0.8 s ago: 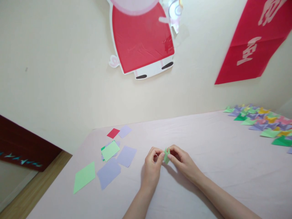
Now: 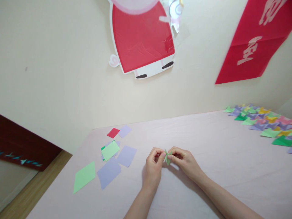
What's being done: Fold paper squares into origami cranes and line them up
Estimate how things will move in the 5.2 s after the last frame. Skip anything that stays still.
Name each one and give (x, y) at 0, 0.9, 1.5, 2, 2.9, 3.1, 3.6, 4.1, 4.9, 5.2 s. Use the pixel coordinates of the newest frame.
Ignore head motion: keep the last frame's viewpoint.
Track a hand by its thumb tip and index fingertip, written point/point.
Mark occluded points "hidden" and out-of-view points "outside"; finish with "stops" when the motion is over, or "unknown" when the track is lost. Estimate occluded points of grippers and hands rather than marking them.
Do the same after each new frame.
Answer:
light green origami crane: (167, 157) (170, 152) (174, 157) (174, 156) (170, 153) (169, 152) (170, 154) (174, 152) (173, 156) (173, 152)
left hand: (165, 153)/(166, 156) (168, 155)/(168, 159) (173, 155)/(173, 162) (172, 156)/(171, 162) (173, 156)/(170, 162) (171, 155)/(169, 161) (173, 158)/(170, 164) (173, 159)/(169, 151) (168, 153)/(170, 153) (169, 152)/(169, 154)
right hand: (167, 155)/(170, 161) (169, 151)/(172, 156) (171, 150)/(173, 154) (174, 146)/(173, 148) (174, 148)/(173, 151) (173, 148)/(171, 146) (170, 151)/(173, 157) (173, 147)/(175, 153) (170, 152)/(171, 153) (170, 152)/(170, 154)

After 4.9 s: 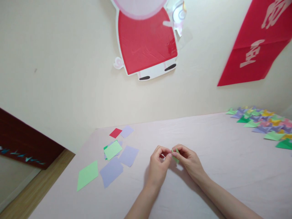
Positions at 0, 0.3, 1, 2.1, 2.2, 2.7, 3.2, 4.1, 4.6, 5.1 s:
light green origami crane: (175, 157) (175, 153) (175, 154) (175, 155) (175, 155) (174, 155) (175, 155) (177, 153) (177, 158) (169, 155)
left hand: (170, 154)/(172, 154) (171, 153)/(171, 155) (170, 153)/(170, 157) (170, 153)/(170, 157) (170, 153)/(171, 157) (170, 154)/(169, 157) (171, 155)/(170, 158) (170, 157)/(171, 160) (173, 156)/(174, 160) (167, 151)/(166, 157)

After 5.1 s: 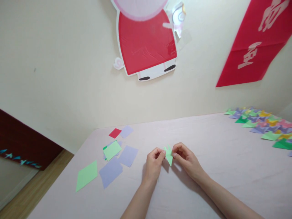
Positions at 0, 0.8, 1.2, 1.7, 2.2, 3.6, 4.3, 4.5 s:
left hand: (166, 151)/(166, 157) (165, 151)/(165, 157) (170, 153)/(168, 157) (169, 153)/(169, 157) (167, 153)/(166, 154) (171, 156)/(170, 163) (169, 156)/(169, 159) (169, 156)/(168, 159)

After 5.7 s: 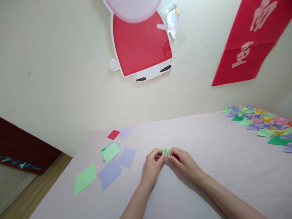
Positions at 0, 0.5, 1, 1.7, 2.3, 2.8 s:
light green origami crane: (166, 152) (166, 152) (170, 157) (167, 153) stops
left hand: (167, 155)/(166, 157) (166, 155)/(165, 159) (170, 158)/(169, 163) (169, 158)/(167, 163) (167, 154)/(168, 160) (168, 156)/(168, 157)
right hand: (169, 155)/(173, 161) (170, 154)/(173, 160) (169, 154)/(170, 157) (172, 150)/(171, 153) (171, 152)/(171, 155) (171, 154)/(169, 156)

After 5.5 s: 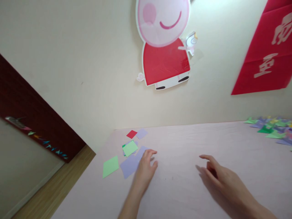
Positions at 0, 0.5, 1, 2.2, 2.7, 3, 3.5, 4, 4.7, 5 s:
lavender paper square: hidden (135, 144) (135, 144) (135, 144) (135, 144) (135, 144) (134, 144) (128, 137) (195, 166) (205, 180)
left hand: (154, 162)/(157, 154) (109, 169)/(106, 161) (129, 143)/(127, 141) unknown
right hand: (204, 167)/(202, 158) (199, 169)/(196, 164) (198, 168)/(196, 165) (198, 167)/(196, 165) (198, 168)/(196, 165) (199, 167)/(196, 165) (198, 167)/(196, 166) (198, 167)/(196, 165) (205, 176)/(197, 170) (218, 192)/(212, 195)

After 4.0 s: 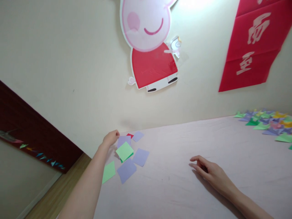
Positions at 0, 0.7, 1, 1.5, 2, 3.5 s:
lavender paper square: (124, 141) (188, 163) (199, 176) (195, 175) (194, 174) (196, 171)
left hand: (122, 136)/(120, 134) (187, 172)/(190, 172) (200, 198)/(199, 185) (207, 212)/(198, 183) (207, 208)/(195, 182) (219, 210)/(201, 180)
right hand: (193, 165)/(191, 163) (199, 173)/(191, 167) (212, 187)/(206, 191) (200, 171)/(195, 169) (194, 167)/(192, 167) (201, 172)/(194, 161)

